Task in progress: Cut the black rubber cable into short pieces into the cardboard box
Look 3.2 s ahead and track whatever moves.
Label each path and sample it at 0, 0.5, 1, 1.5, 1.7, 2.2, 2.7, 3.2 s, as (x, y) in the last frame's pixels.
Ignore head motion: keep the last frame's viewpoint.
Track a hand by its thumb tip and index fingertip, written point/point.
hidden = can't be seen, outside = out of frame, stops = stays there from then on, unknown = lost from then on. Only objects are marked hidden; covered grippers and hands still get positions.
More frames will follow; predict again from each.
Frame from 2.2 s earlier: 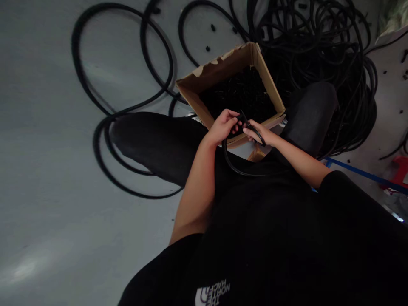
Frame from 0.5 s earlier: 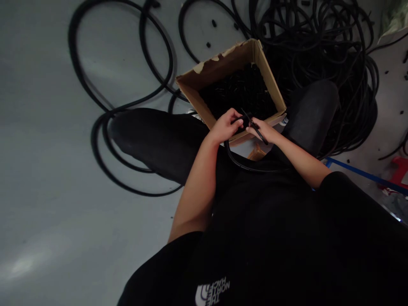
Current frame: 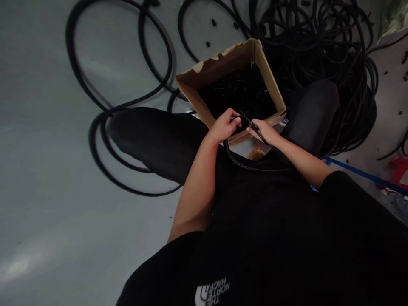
right hand: (246, 130)/(251, 130) (244, 129)/(248, 128) (244, 133)/(243, 128) (244, 130)/(245, 129) (244, 130)/(247, 131) (243, 132)/(249, 131) (246, 134)/(243, 129) (243, 130)/(247, 130)

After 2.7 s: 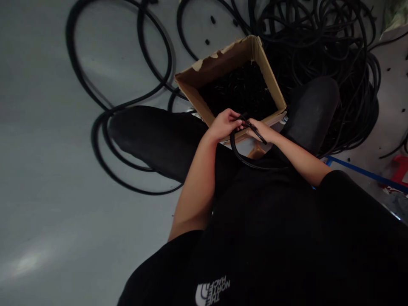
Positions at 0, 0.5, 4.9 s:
black-handled scissors: (252, 127) (252, 125) (261, 155)
right hand: (247, 133)/(243, 128) (243, 129)/(248, 128) (256, 174)/(254, 164)

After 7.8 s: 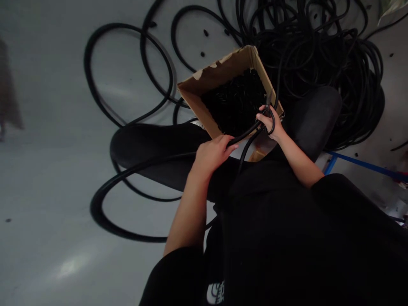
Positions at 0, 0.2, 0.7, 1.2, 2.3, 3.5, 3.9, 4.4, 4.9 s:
black-handled scissors: (268, 114) (270, 114) (256, 123) (257, 124) hidden (257, 125) (257, 129) (257, 126) (258, 124)
long black rubber cable: (236, 140) (227, 128) (223, 124) (224, 125) (224, 124) (227, 116) (229, 119) (232, 123) (227, 115)
left hand: (233, 145)/(233, 140) (223, 135)/(224, 132) (219, 128)/(223, 127) (219, 129)/(226, 126) (220, 130)/(224, 127) (219, 115)/(224, 115) (222, 118)/(227, 116) (225, 122)/(229, 122) (223, 115)/(223, 112)
right hand: (253, 112)/(260, 111) (256, 110)/(261, 110) (247, 129)/(249, 123) (248, 129)/(249, 124) unknown

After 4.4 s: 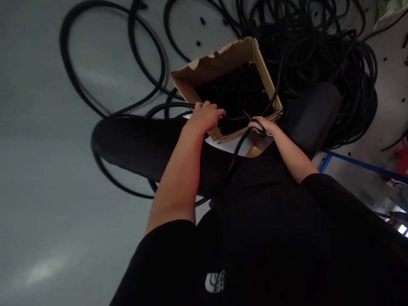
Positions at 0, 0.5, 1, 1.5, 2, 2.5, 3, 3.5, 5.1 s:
long black rubber cable: (228, 117) (224, 109) (230, 109) (230, 110) (229, 113) (229, 110) (235, 114) (235, 114) (203, 117)
left hand: (221, 116)/(225, 117) (219, 108)/(219, 105) (224, 110)/(229, 109) (224, 112)/(228, 111) (223, 111)/(225, 112) (223, 110)/(225, 110) (230, 116)/(232, 117) (230, 115)/(230, 116) (234, 116)/(233, 117)

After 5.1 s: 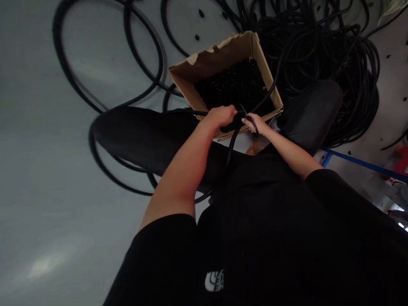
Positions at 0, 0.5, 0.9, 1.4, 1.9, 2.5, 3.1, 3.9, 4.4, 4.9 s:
black-handled scissors: (249, 118) (247, 120) (247, 119) (250, 118) (249, 118) (247, 118) (247, 118) (245, 111) (262, 91) (361, 109)
long black rubber cable: (203, 113) (201, 116) (202, 116) (201, 112) (200, 113) (201, 113) (202, 113) (183, 106) (183, 88) outside
left hand: (234, 112)/(233, 114) (236, 114)/(236, 107) (238, 114)/(239, 112) (235, 112)/(234, 110) (233, 113)/(232, 108) (236, 112)/(234, 105) (239, 112)/(236, 106) (222, 99)/(221, 91) (177, 94)/(175, 86) unknown
right hand: (240, 120)/(246, 122) (240, 126)/(243, 121) (241, 124)/(244, 121) (241, 117)/(245, 120) (238, 118)/(246, 120) (236, 122)/(242, 120) (235, 118)/(243, 120) (233, 114)/(241, 111) (252, 73)/(242, 87) (348, 108)/(349, 101)

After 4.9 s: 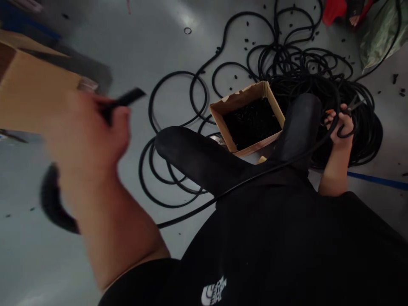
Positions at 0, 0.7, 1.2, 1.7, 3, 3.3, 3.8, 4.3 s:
black-handled scissors: (347, 114) (304, 116) (258, 140) (259, 137) hidden (259, 136) (257, 140) (258, 139)
long black rubber cable: (124, 99) (218, 131) (220, 140) (222, 140) stops
right hand: (336, 114)/(336, 110) (293, 116)/(297, 112) (253, 144)/(254, 141) (250, 141)/(255, 139) unknown

